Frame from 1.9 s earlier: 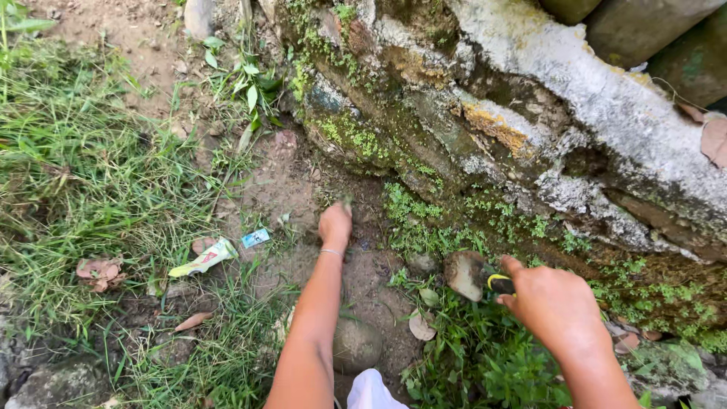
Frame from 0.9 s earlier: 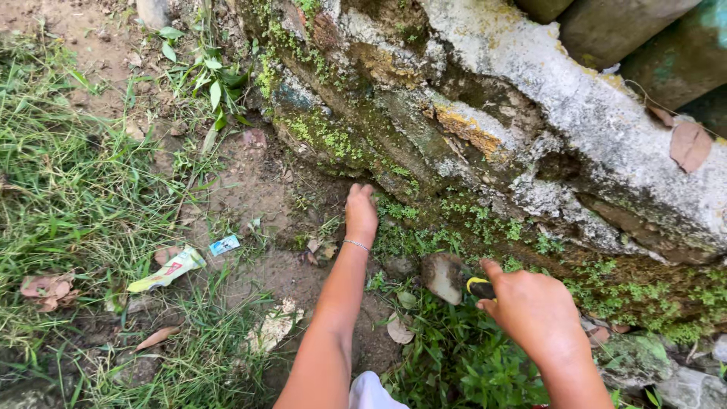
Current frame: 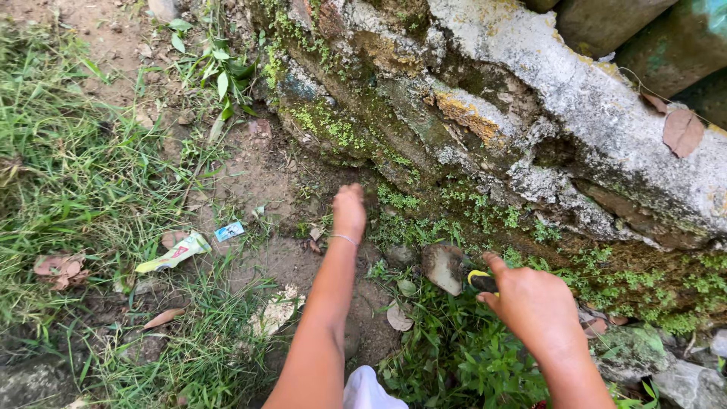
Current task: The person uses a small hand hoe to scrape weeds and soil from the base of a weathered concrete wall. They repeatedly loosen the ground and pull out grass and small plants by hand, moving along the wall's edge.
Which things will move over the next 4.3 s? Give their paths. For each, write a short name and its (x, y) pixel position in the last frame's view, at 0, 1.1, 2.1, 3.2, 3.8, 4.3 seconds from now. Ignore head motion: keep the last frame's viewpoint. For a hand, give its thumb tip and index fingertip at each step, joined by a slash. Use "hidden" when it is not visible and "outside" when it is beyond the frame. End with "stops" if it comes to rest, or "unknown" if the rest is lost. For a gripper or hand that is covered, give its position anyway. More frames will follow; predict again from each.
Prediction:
clump of tiny-leaved mossy weeds: (392, 199) (401, 202) (402, 205) hidden (364, 194) (369, 194)
left hand: (354, 192)/(359, 198) (403, 204)/(395, 193) (404, 198)/(402, 197) (390, 209)/(380, 184) (358, 193)/(360, 191) (366, 192)/(365, 187)

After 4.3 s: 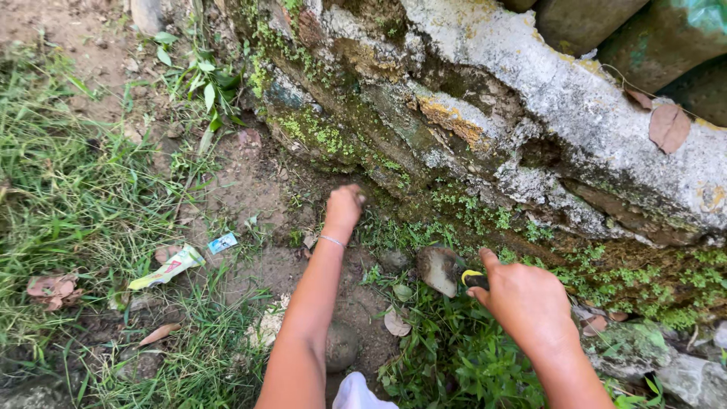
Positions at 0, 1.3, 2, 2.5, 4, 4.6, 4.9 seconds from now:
small hand hoe with black and yellow handle: (460, 276) (460, 279) (460, 279) (459, 284) (470, 296) (415, 313) (406, 303)
clump of tiny-leaved mossy weeds: (360, 197) (294, 205) stops
left hand: (359, 195)/(359, 190) (373, 224)/(377, 221) (372, 224)/(370, 213) (362, 219)/(361, 215) (351, 241)/(353, 242) stops
right hand: (473, 297)/(488, 251) (471, 299)/(489, 264) (470, 303)/(485, 264) (471, 306)/(487, 265) (492, 330)/(500, 297) (432, 349)/(430, 317) (423, 346)/(424, 316)

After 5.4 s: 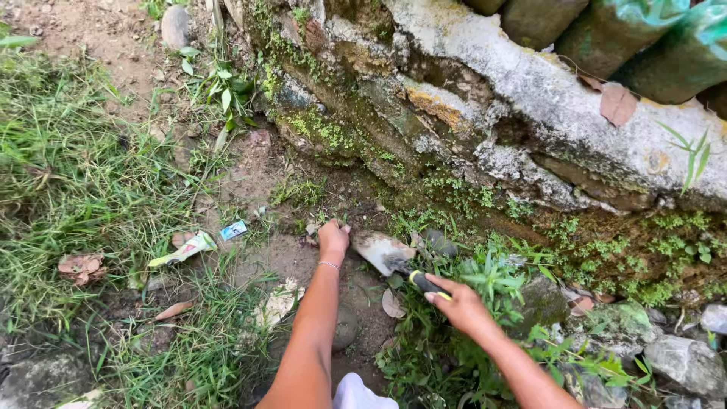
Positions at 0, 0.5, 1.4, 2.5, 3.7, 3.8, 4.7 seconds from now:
small hand hoe with black and yellow handle: (410, 274) (396, 271) (496, 245) (498, 256) (508, 255) (505, 255) (515, 256)
left hand: (348, 229)/(338, 229) (342, 227)/(337, 225) (355, 198)/(352, 187) (365, 203)/(364, 206) (414, 229)/(412, 216) (408, 223)/(412, 214) (410, 210)/(401, 211)
right hand: (425, 297)/(424, 274) (409, 296)/(407, 273) (511, 272)/(522, 258) (511, 284)/(525, 253) (521, 281)/(537, 248) (518, 282)/(535, 252) (529, 284)/(547, 252)

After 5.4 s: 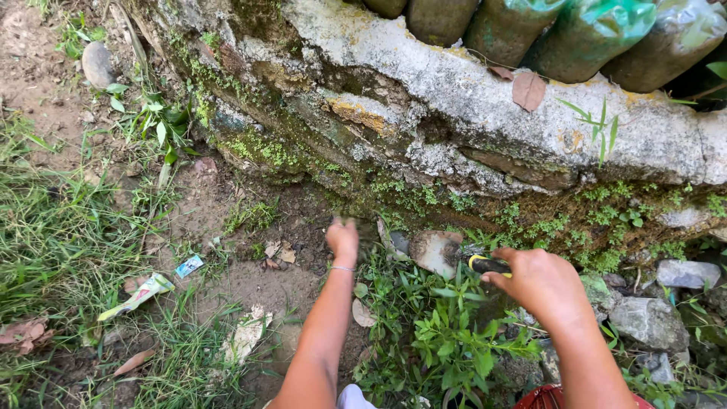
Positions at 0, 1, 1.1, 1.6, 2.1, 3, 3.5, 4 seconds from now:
long curled gray-brown dry leaf: (385, 236) (385, 236) (385, 236) (385, 236) (393, 226) (250, 252) stops
bunch of leafy green weeds: hidden hidden hidden hidden (395, 266) (383, 259) (259, 176) (203, 180)
left hand: (350, 220)/(345, 223) (404, 178)/(386, 190) (397, 173)/(386, 184) (375, 230)/(368, 220) (380, 229)/(384, 227) (374, 260)/(376, 259) (248, 193)/(244, 185) (328, 272)/(329, 259)
right hand: (483, 281)/(498, 256) (484, 282)/(501, 257) (482, 286)/(497, 259) (501, 286)/(511, 260) (496, 289)/(506, 264) (490, 285)/(504, 263) (484, 289)/(498, 265) (478, 288)/(496, 264)

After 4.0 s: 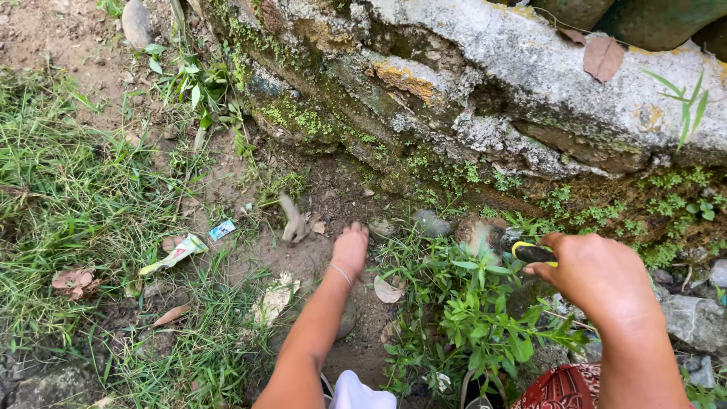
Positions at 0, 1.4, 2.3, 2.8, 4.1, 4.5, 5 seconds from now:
left hand: (359, 246)/(361, 233) (369, 232)/(365, 226) (346, 203)/(350, 202) (355, 229)/(356, 229) (390, 238)/(394, 233) (407, 221)/(413, 203) (409, 246)/(408, 243)
right hand: (529, 273)/(550, 249) (516, 272)/(538, 252) (516, 273)/(541, 246) (519, 273)/(539, 233) (521, 275)/(542, 232) (531, 273)/(548, 231) (532, 274)/(547, 238)

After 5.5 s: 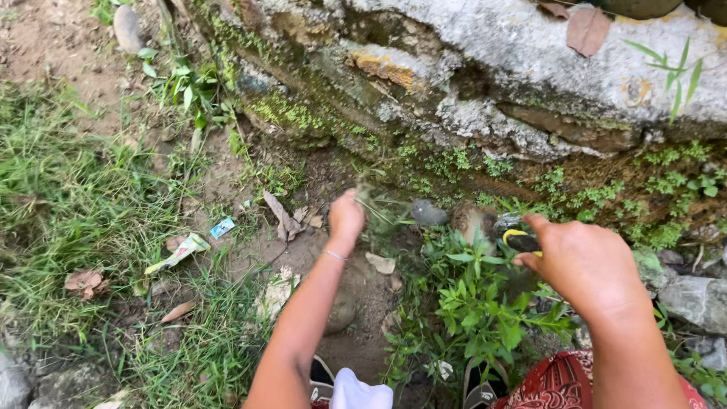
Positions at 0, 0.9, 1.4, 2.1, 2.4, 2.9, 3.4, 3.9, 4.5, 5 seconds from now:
small hand hoe with black and yellow handle: (501, 235) (502, 233) (500, 236) (498, 235) (502, 237) (503, 235) (502, 236) (503, 237) (493, 237) (473, 243)
tuft of thin grass: (377, 208) (329, 198) stops
left hand: (354, 204)/(359, 200) (394, 243)/(370, 231) (324, 215)/(322, 218) (397, 282)/(394, 272) (393, 248)/(389, 253) (418, 269)/(402, 240) (390, 284)/(404, 277) (384, 273)/(387, 273) (325, 244)/(326, 219) (373, 270)/(365, 273)
right hand: (518, 268)/(532, 224) (516, 261)/(536, 215) (515, 265)/(535, 218) (513, 262)/(530, 218) (518, 264)/(537, 221) (518, 263)/(537, 221) (519, 265)/(535, 221) (518, 267)/(535, 222) (512, 268)/(526, 226) (514, 276)/(523, 251)

